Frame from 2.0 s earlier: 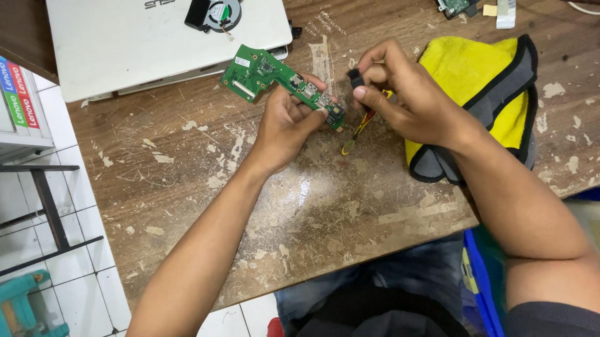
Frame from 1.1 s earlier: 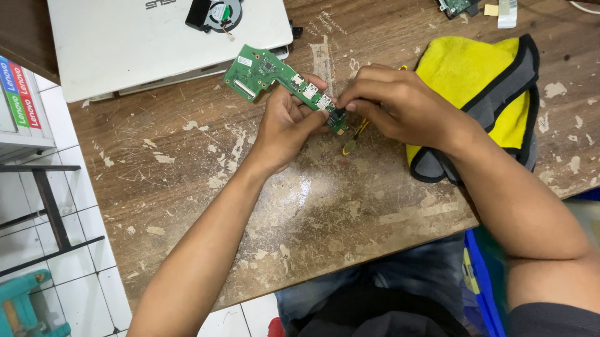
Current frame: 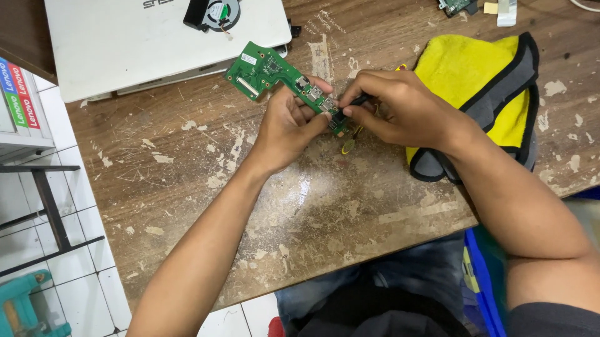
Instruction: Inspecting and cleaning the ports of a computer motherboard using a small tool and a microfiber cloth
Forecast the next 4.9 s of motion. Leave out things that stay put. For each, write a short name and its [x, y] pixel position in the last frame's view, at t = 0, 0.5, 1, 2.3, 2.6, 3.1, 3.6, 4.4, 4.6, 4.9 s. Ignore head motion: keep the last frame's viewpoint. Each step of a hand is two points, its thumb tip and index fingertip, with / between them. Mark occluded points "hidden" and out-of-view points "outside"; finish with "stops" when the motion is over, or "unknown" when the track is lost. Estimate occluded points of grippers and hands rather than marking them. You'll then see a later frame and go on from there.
small black brush tool: [360, 99] [361, 101] [360, 100] [358, 97] [359, 96] [357, 95] [383, 76] [366, 103] [358, 94] [367, 104]
right hand: [346, 113]/[343, 106] [344, 107]/[344, 107] [342, 107]/[340, 108] [347, 102]/[348, 102] [349, 100]/[347, 99] [350, 99]/[347, 97] [371, 78]/[373, 80] [352, 116]/[351, 109] [354, 107]/[341, 85] [349, 112]/[352, 102]

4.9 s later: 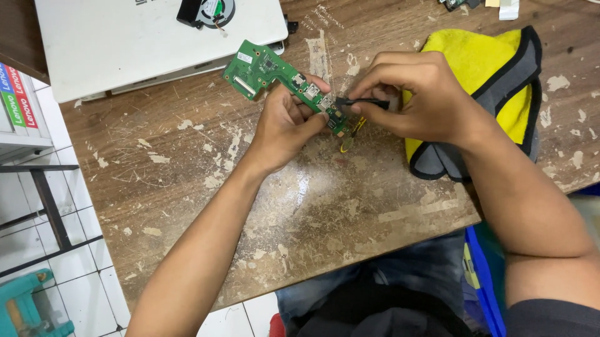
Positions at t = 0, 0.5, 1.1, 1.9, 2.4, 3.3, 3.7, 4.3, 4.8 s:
left hand: [329, 115]/[330, 92] [329, 117]/[331, 92] [327, 120]/[331, 95] [327, 115]/[317, 110] [333, 115]/[330, 117] [332, 114]/[334, 92] stops
right hand: [348, 110]/[350, 99] [349, 111]/[345, 107] [347, 110]/[343, 106] [337, 110]/[337, 90] [344, 106]/[350, 107] [348, 101]/[350, 103] [346, 98]/[355, 94] [347, 101]/[357, 89] [344, 107]/[353, 94]

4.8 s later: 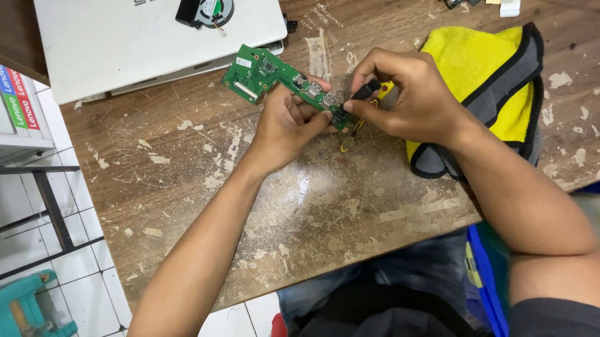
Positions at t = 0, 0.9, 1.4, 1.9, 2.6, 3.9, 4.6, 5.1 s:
small black brush tool: [364, 93] [393, 64] [384, 79] [376, 87] [370, 95] [370, 91] stops
left hand: [333, 113]/[336, 91] [332, 114]/[334, 93] [331, 114]/[331, 90] [331, 113]/[334, 90] [332, 114]/[333, 91] [334, 116]/[335, 92] [332, 116]/[329, 126] [333, 116]/[337, 95]
right hand: [344, 106]/[353, 93] [370, 73]/[400, 60] [359, 88]/[372, 67] [355, 101]/[362, 80] [351, 109]/[359, 87] [351, 106]/[359, 84] [350, 105]/[361, 84] [350, 103]/[364, 81]

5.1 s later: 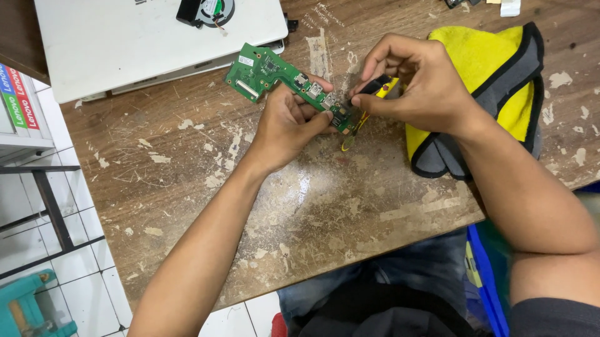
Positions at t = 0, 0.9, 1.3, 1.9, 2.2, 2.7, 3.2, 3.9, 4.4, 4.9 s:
small black brush tool: [371, 87] [364, 91] [364, 97] [380, 83] [374, 96] [363, 101] [362, 99] [364, 102] [355, 110] [350, 110]
left hand: [333, 115]/[337, 94] [335, 113]/[335, 91] [334, 116]/[333, 91] [333, 119]/[336, 92] [334, 118]/[336, 94] [334, 119]/[337, 95] [335, 116]/[335, 92] [343, 123]/[332, 96] [333, 121]/[327, 96] [333, 118]/[327, 100]
right hand: [351, 102]/[365, 80] [347, 108]/[355, 89] [345, 109]/[355, 98] [365, 87]/[380, 76] [353, 111]/[366, 92] [347, 114]/[355, 102] [344, 109]/[357, 102] [341, 115]/[347, 109] [337, 130]/[337, 112] [339, 129]/[334, 113]

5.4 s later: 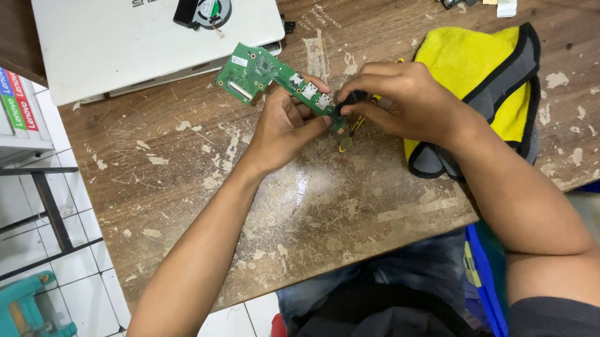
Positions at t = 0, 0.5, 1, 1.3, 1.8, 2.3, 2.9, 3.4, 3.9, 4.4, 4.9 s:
small black brush tool: [352, 98] [354, 93] [356, 91] [356, 93] [359, 93] [358, 94] [356, 98] [368, 76] [366, 73] [364, 75] [364, 82]
left hand: [332, 121]/[329, 91] [334, 118]/[331, 103] [333, 118]/[333, 92] [334, 119]/[331, 92] [336, 118]/[336, 98] [335, 117]/[334, 96] [336, 117]/[337, 103] [333, 117]/[331, 97] stops
right hand: [344, 113]/[339, 101] [345, 107]/[342, 94] [347, 106]/[345, 92] [344, 109]/[341, 97] [344, 107]/[343, 100] [346, 114]/[340, 104] [345, 120]/[337, 113] [351, 87]/[348, 82] [353, 87]/[347, 81] [352, 88]/[348, 85] [344, 104]/[346, 94]

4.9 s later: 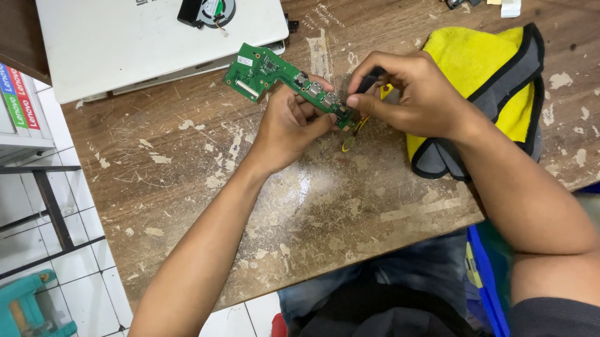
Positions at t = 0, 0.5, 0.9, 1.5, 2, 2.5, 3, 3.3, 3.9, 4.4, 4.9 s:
green circuit board with ports: [280, 71] [279, 71] [280, 72] [278, 72] [279, 72] [282, 104] [283, 109] stops
left hand: [338, 116]/[337, 97] [338, 115]/[337, 101] [338, 116]/[336, 103] [337, 116]/[334, 100] [336, 113]/[334, 98] [347, 124]/[339, 106] [353, 122]/[344, 96] [351, 119]/[345, 94] [346, 114]/[344, 90] [350, 123]/[348, 95] [347, 128]/[346, 98]

